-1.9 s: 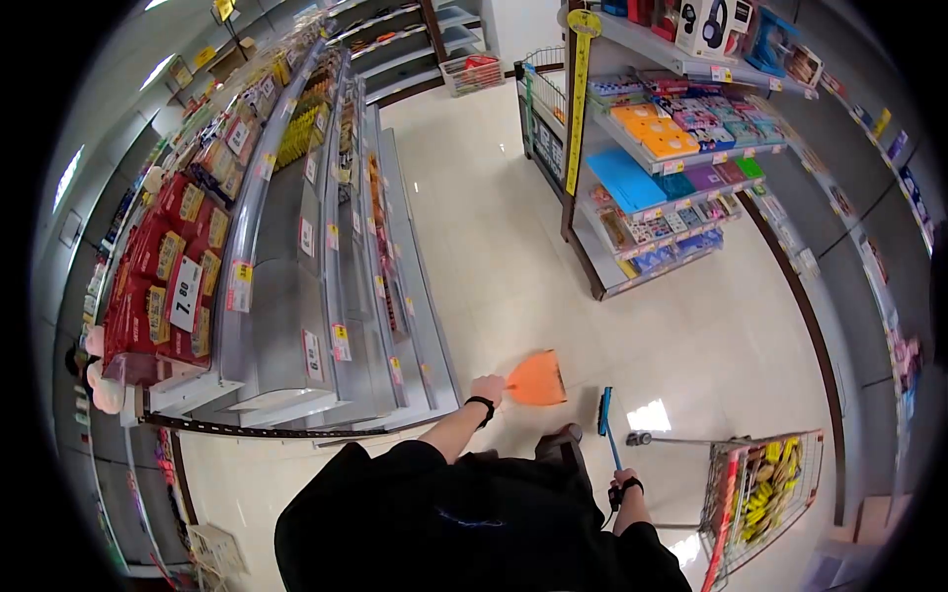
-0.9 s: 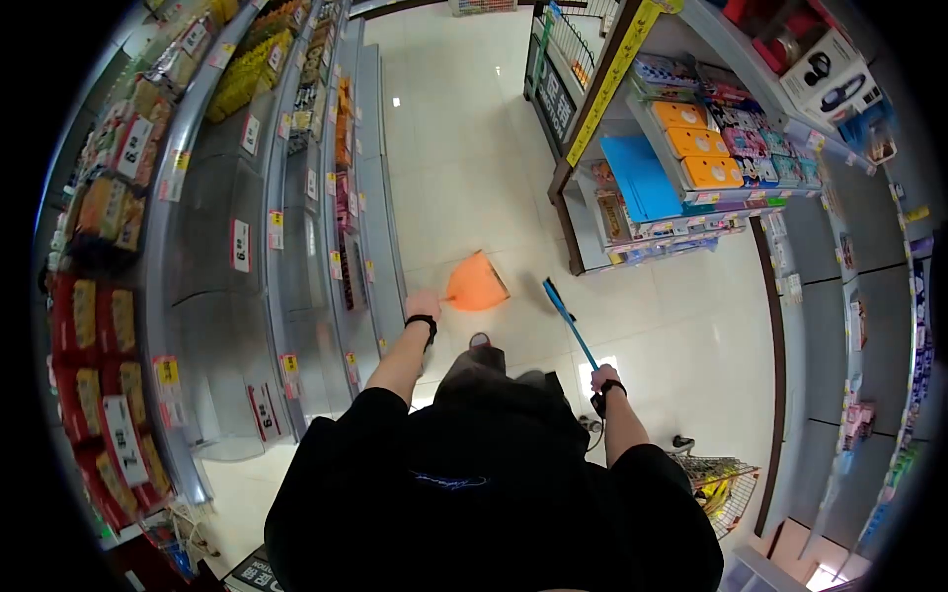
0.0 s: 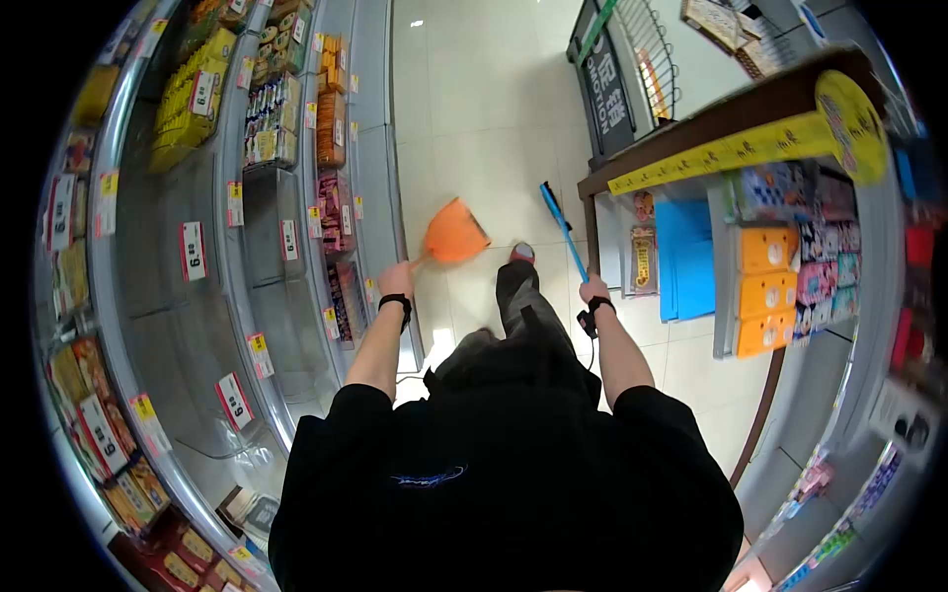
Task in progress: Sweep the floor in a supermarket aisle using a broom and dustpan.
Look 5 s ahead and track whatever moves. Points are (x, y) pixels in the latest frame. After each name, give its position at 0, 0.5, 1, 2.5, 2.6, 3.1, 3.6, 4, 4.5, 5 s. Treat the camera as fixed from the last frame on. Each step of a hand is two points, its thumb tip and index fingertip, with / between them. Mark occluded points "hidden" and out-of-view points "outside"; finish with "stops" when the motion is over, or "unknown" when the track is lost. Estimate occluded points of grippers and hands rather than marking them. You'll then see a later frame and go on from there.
orange long-handled dustpan: (453, 234) (447, 200) (441, 193) (425, 231) (425, 244) (426, 358) (469, 467) (489, 501) (494, 515) (472, 518)
blue broom: (566, 231) (554, 182) (457, 218) (516, 202) (525, 207) (493, 262) (470, 358) (464, 421) (446, 446) (412, 460)
left hand: (411, 268)/(409, 272) (413, 242)/(411, 246) (410, 239)/(411, 240) (411, 258)/(413, 258) (418, 278)/(420, 280) (448, 404)/(449, 400) (491, 482)/(492, 479) (513, 508)/(513, 505) (518, 520)/(517, 516) (496, 525)/(497, 523)
right hand: (587, 283)/(588, 279) (571, 222)/(572, 219) (513, 237)/(509, 233) (567, 220)/(565, 219) (574, 222)/(573, 224) (543, 254)/(546, 258) (505, 333)/(510, 331) (481, 390)/(481, 383) (448, 420)/(444, 415) (405, 441)/(406, 436)

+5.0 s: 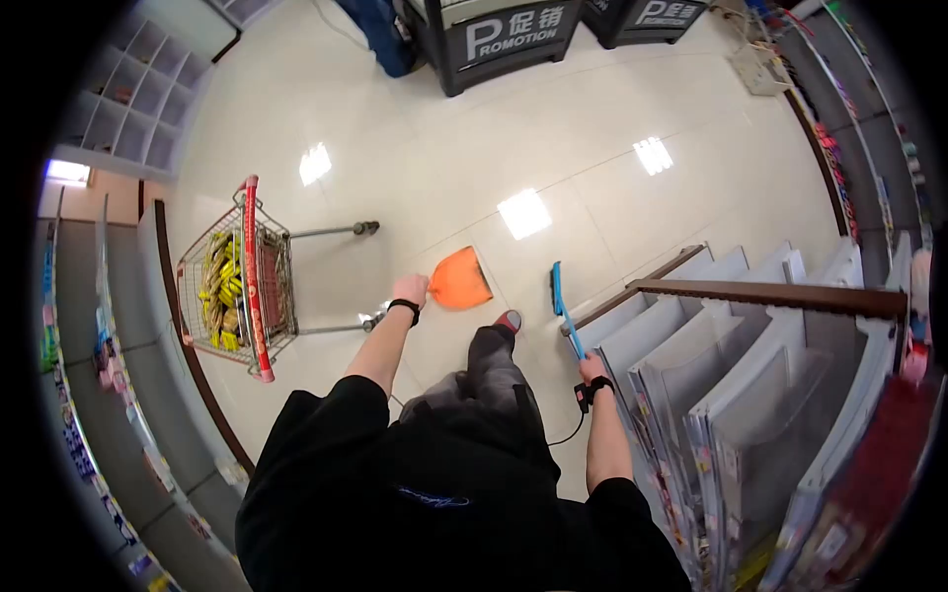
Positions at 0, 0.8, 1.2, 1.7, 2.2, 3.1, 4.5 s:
orange long-handled dustpan: (459, 280) (473, 245) (474, 249) (482, 258) (527, 212) (613, 123) (715, 92)
blue broom: (564, 309) (474, 271) (521, 259) (508, 276) (572, 278) (628, 244) (721, 206)
left hand: (420, 290)/(421, 289) (449, 270)/(449, 272) (447, 278)/(447, 280) (431, 280)/(431, 281) (455, 237)/(446, 243) (558, 113)/(553, 115) (686, 70)/(680, 70)
right hand: (583, 361)/(581, 355) (527, 308)/(524, 307) (538, 303)/(538, 302) (540, 316)/(536, 314) (592, 312)/(587, 319) (641, 289)/(639, 292) (723, 231)/(719, 234)

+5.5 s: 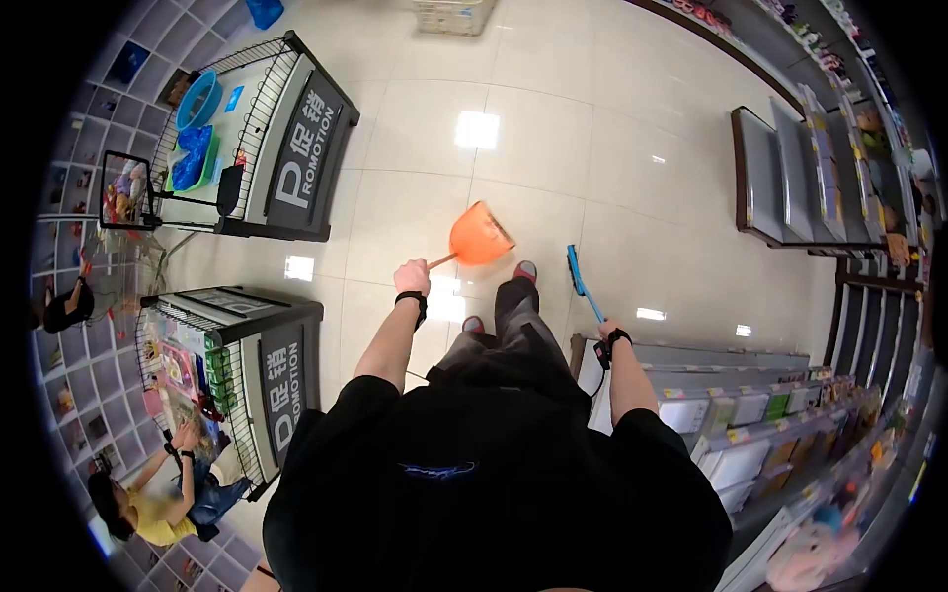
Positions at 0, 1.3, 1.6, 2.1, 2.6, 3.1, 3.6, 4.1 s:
orange long-handled dustpan: (478, 235) (487, 180) (480, 183) (477, 194) (478, 209) (463, 191) (414, 126) (380, 108)
blue broom: (584, 287) (528, 201) (571, 177) (493, 214) (594, 230) (610, 250) (563, 187) (537, 140)
left hand: (425, 268)/(422, 271) (454, 212)/(453, 215) (455, 217)/(454, 219) (451, 221)/(449, 224) (436, 243)/(436, 245) (414, 222)/(409, 228) (375, 184)/(373, 189) (349, 141)/(349, 147)
right hand: (602, 327)/(600, 327) (577, 241)/(570, 236) (597, 224)/(595, 219) (565, 232)/(558, 233) (624, 270)/(620, 270) (637, 277)/(636, 283) (602, 223)/(599, 222) (569, 167)/(571, 170)

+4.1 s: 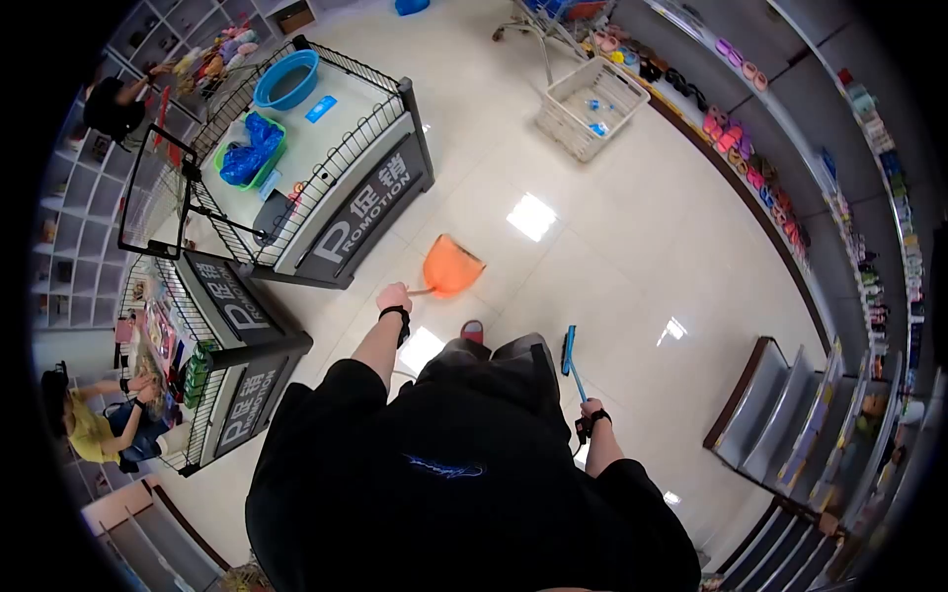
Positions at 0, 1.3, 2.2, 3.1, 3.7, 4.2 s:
orange long-handled dustpan: (450, 268) (444, 182) (430, 182) (423, 213) (445, 223) (505, 194)
blue broom: (572, 363) (515, 144) (462, 183) (487, 210) (599, 273) (628, 270)
left hand: (405, 290)/(402, 292) (424, 217)/(425, 221) (421, 210)/(424, 215) (413, 235)/(410, 240) (400, 238)/(393, 246) (452, 182)/(439, 186)
right hand: (582, 405)/(582, 407) (545, 166)/(543, 167) (525, 179)/(516, 178) (543, 243)/(545, 246) (612, 314)/(618, 322) (634, 332)/(628, 335)

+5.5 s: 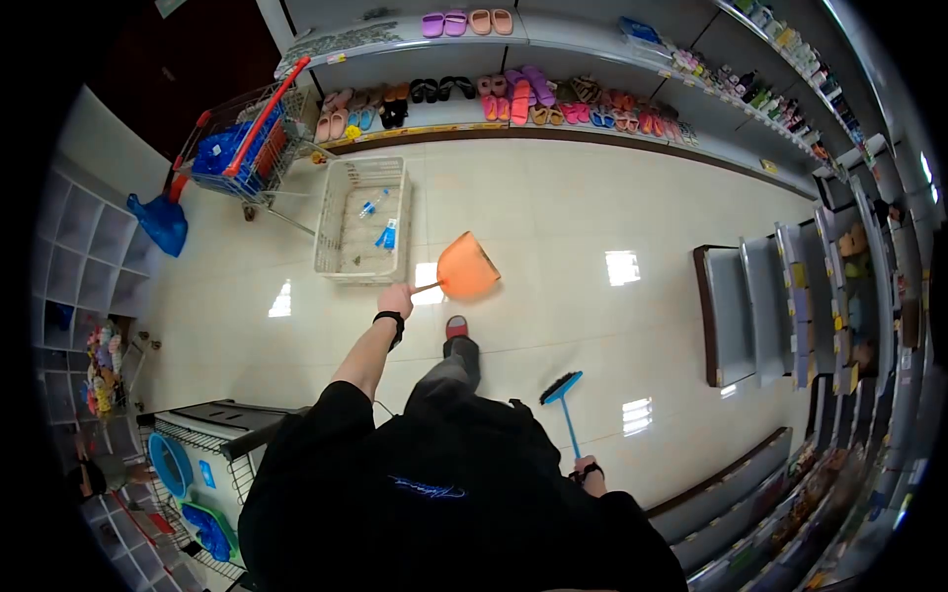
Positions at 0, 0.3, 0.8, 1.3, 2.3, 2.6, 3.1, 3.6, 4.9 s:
orange long-handled dustpan: (467, 268) (463, 228) (466, 188) (467, 151) (409, 137) (401, 129) (401, 128) (401, 127) (402, 137)
blue broom: (564, 401) (568, 388) (578, 287) (542, 152) (402, 115) (393, 112) (425, 112) (417, 91) (416, 114)
left hand: (407, 293)/(406, 296) (417, 250)/(412, 255) (421, 202)/(418, 205) (430, 176)/(427, 180) (414, 167)/(415, 173) (415, 147)/(417, 153) stops
right hand: (574, 464)/(573, 471) (583, 445)/(580, 453) (603, 349)/(604, 357) (589, 185)/(590, 190) (448, 103)/(440, 109) (432, 102)/(428, 107) (467, 102)/(464, 108) (456, 86)/(453, 86) (456, 96)/(454, 100)

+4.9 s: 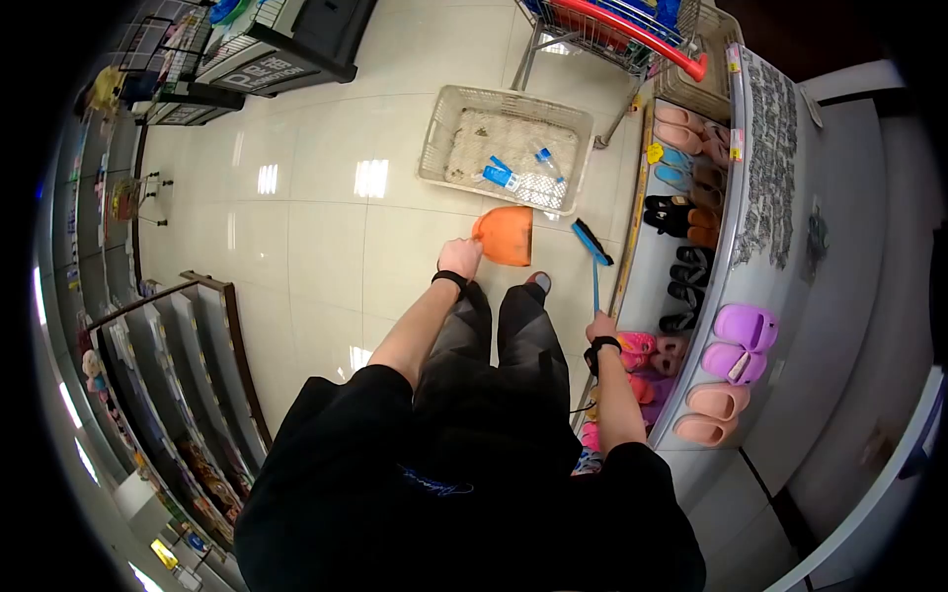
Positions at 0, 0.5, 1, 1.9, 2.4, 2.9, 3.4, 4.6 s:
orange long-handled dustpan: (504, 235) (500, 237) (500, 239) (461, 251) (464, 266) (494, 316) (524, 372) (550, 381)
blue broom: (594, 256) (529, 263) (553, 266) (555, 331) (519, 388) (505, 435) (517, 461) (579, 402)
left hand: (470, 255)/(471, 255) (466, 254)/(466, 257) (467, 255)/(468, 258) (430, 249)/(430, 250) (434, 248)/(435, 247) (452, 290)/(454, 287) (479, 338)/(470, 327) (505, 361)/(500, 356)
right hand: (596, 324)/(596, 318) (569, 328)/(566, 312) (563, 318)/(562, 312) (547, 403)/(557, 391) (501, 442)/(508, 437) (477, 468)/(483, 464) (490, 478)/(488, 477) (538, 443)/(539, 438)

